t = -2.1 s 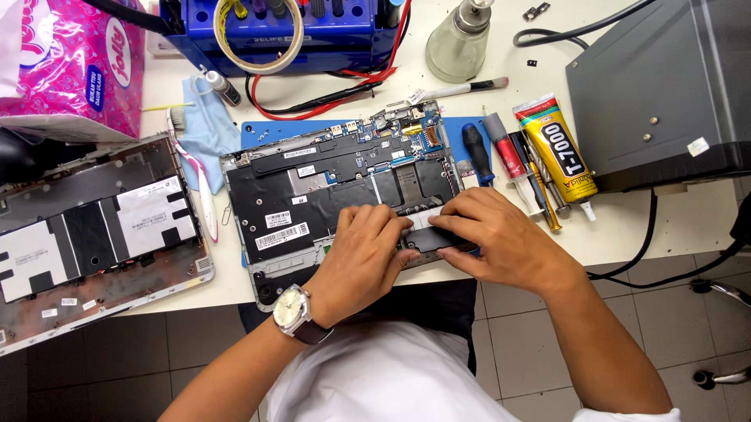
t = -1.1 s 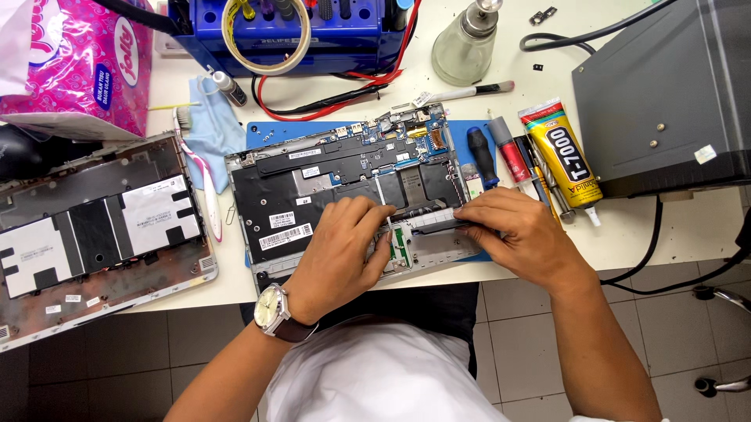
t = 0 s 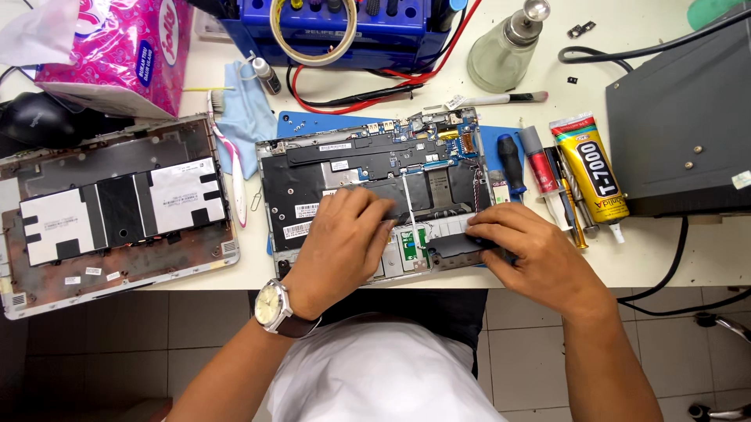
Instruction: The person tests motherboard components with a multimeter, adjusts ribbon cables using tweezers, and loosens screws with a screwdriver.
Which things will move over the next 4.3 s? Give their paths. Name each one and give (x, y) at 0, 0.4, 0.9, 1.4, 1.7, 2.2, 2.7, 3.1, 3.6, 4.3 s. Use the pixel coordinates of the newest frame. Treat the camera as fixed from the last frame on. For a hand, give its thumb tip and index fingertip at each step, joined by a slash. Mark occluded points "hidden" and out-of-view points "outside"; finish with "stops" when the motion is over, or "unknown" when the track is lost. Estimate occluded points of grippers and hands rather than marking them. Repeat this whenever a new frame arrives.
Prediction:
blue metal tweezers: (564, 188) (564, 188) (564, 188) (564, 188) (564, 188) (564, 188) (564, 188) (564, 188) (560, 184) (561, 241)
left hand: (389, 223)/(393, 207) (393, 238)/(393, 230) (399, 250)/(396, 248) (406, 249)/(405, 246) (411, 248)/(407, 248) (407, 244)/(414, 237) (444, 254)/(447, 231) (520, 258)/(534, 235) (525, 257)/(541, 232) (432, 231)/(439, 202)
right hand: (479, 250)/(467, 235) (464, 268)/(459, 237) (423, 251)/(426, 247) (430, 241)/(431, 245) (443, 231)/(435, 227) (449, 224)/(439, 217) (492, 222)/(490, 207) (577, 229)/(579, 213) (556, 219)/(563, 219) (524, 240)/(536, 222)

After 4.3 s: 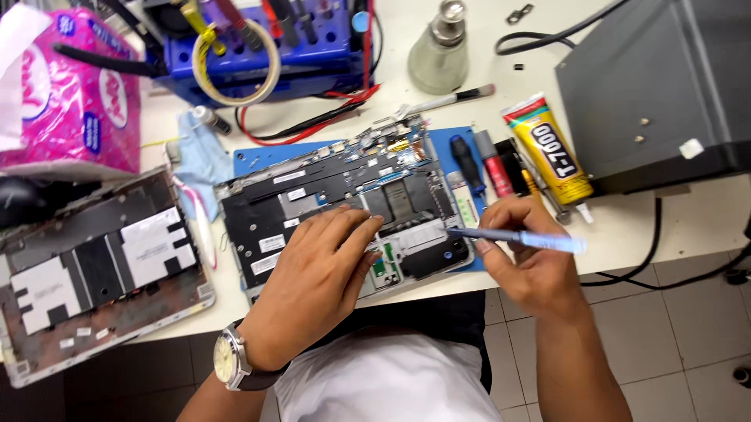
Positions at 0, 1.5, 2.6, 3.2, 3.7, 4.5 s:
blue metal tweezers: (516, 238) (428, 311) (451, 277) stops
left hand: (377, 251)/(381, 221) (362, 275)/(367, 248) (368, 265)/(360, 271) (396, 251)/(402, 203) (388, 261)/(369, 261) (401, 263)/(402, 208)
right hand: (479, 242)/(487, 222) (406, 302)/(404, 297) (428, 266)/(429, 260) stops

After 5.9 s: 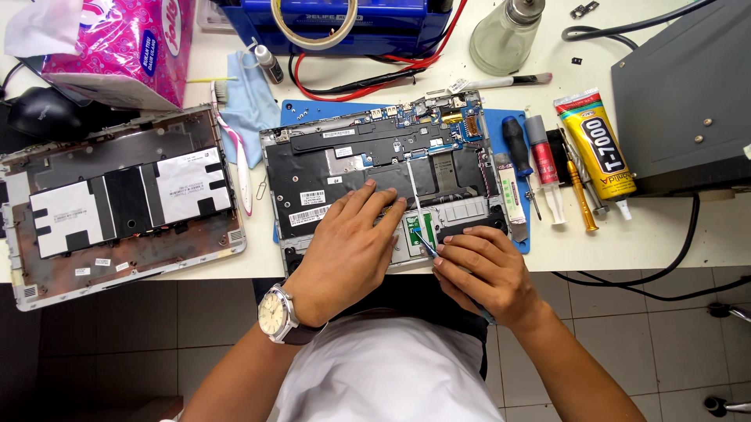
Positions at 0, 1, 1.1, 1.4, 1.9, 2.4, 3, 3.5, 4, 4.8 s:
blue metal tweezers: (452, 274) (450, 270) (450, 270) (453, 272) (471, 272) (485, 262) (490, 256) (491, 255) stops
thin white ribbon cable: (417, 199) (417, 199) (417, 199) (417, 199) (417, 199) (417, 199) (422, 174) (427, 161) (425, 158) (435, 144)
right hand: (436, 268)/(435, 267) (435, 267)/(432, 267) (435, 267)/(433, 266) (435, 266)/(435, 266) (447, 258)/(447, 257) (460, 248)/(464, 241) (467, 245)/(471, 238) (470, 243)/(472, 236) stops

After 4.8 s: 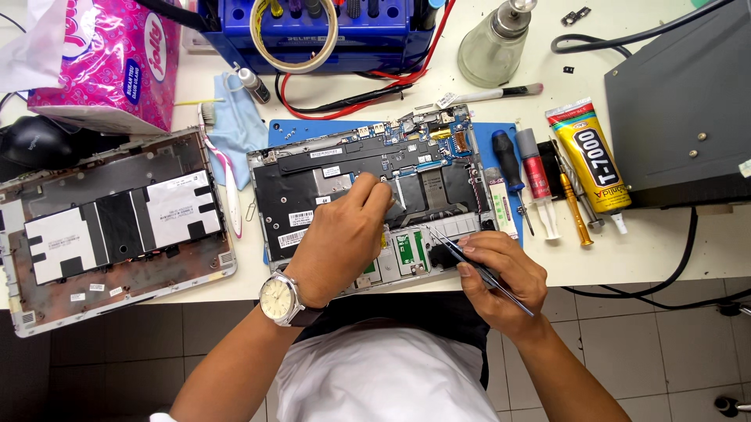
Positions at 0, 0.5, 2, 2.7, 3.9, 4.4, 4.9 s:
blue metal tweezers: (482, 272) (483, 261) (450, 202) (454, 189) (458, 167) (463, 171) (441, 211)
left hand: (378, 208)/(382, 208) (388, 209)/(388, 213) (384, 211)/(381, 215) (391, 216)/(388, 217) stops
right hand: (460, 261)/(463, 253) (461, 249)/(465, 241) (424, 201)/(421, 191) (430, 187)/(429, 180) (435, 168)/(435, 168) (442, 173)/(440, 168) (425, 223)/(417, 216)

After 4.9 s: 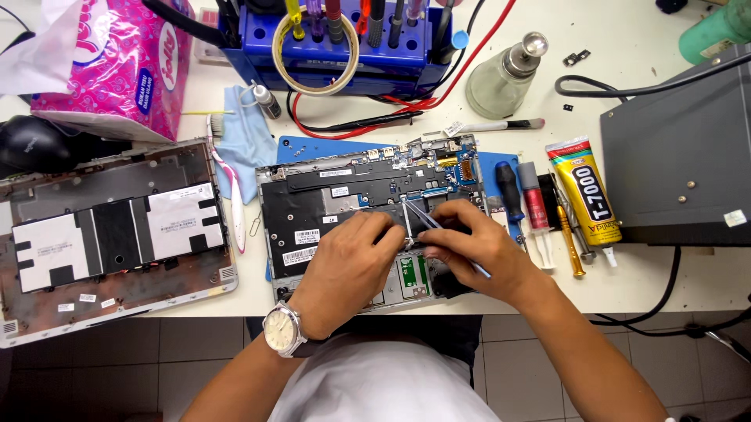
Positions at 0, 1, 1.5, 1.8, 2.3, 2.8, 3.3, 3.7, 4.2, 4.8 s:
blue metal tweezers: (447, 238) (435, 242) (449, 232) (444, 221) (449, 217) (462, 212) (427, 217) (404, 215) (385, 213) (342, 223)
thin white ribbon cable: (408, 226) (407, 231) (407, 221) (406, 218) (413, 213) (434, 211) (399, 229) (372, 226) (353, 230) (313, 242)
left hand: (394, 241)/(394, 240) (397, 255)/(395, 252) (403, 269)/(401, 262) (405, 264)/(400, 260) (404, 261)/(400, 257) (404, 259)/(400, 255) (381, 242)/(387, 243) (357, 239)/(363, 236) (335, 245)/(338, 240) (288, 263)/(293, 263)
right hand: (431, 249)/(424, 241) (418, 250)/(413, 246) (425, 237)/(423, 240) (421, 224)/(423, 229) (425, 218)/(426, 224) (438, 210)/(442, 221) (407, 218)/(408, 224) (383, 218)/(385, 219) (369, 215)/(369, 216) (320, 238)/(325, 226)

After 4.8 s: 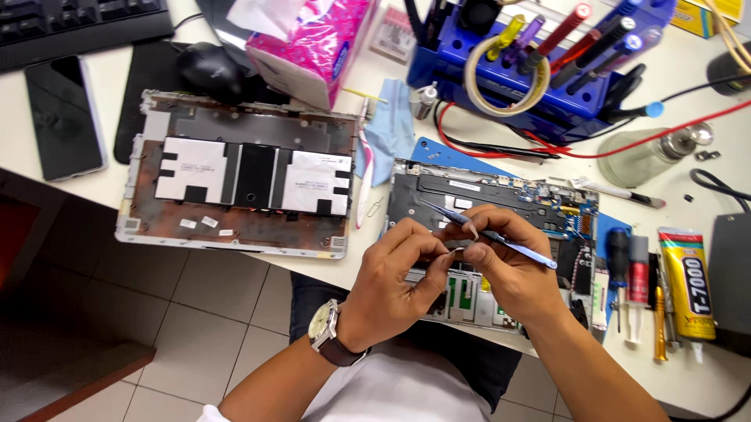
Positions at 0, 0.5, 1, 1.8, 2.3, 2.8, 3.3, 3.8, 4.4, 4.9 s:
blue metal tweezers: (490, 234) (447, 224) (460, 232) (445, 241) (453, 247) (431, 246) (346, 229) (343, 225) (338, 230) (344, 223)
thin white ribbon cable: (465, 243) (322, 214) (318, 215) (311, 217) (308, 220) (316, 232) (316, 236) (308, 227) (304, 229) (314, 225)
left hand: (449, 254)/(447, 255) (316, 228)/(315, 231) (303, 235)/(308, 235) (309, 236)/(315, 223) (302, 234)/(309, 230) (312, 241)/(317, 222) (292, 252)/(317, 220) (283, 247)/(304, 218) (283, 242)/(293, 214) (293, 243)/(293, 222)
right hand: (466, 241)/(467, 231) (427, 238)/(425, 225) (436, 240)/(436, 231) (421, 251)/(419, 245) (429, 254)/(427, 246) (409, 249)/(400, 243) (331, 240)/(322, 232) (327, 237)/(322, 235) (329, 238)/(316, 239) (336, 230)/(328, 228)

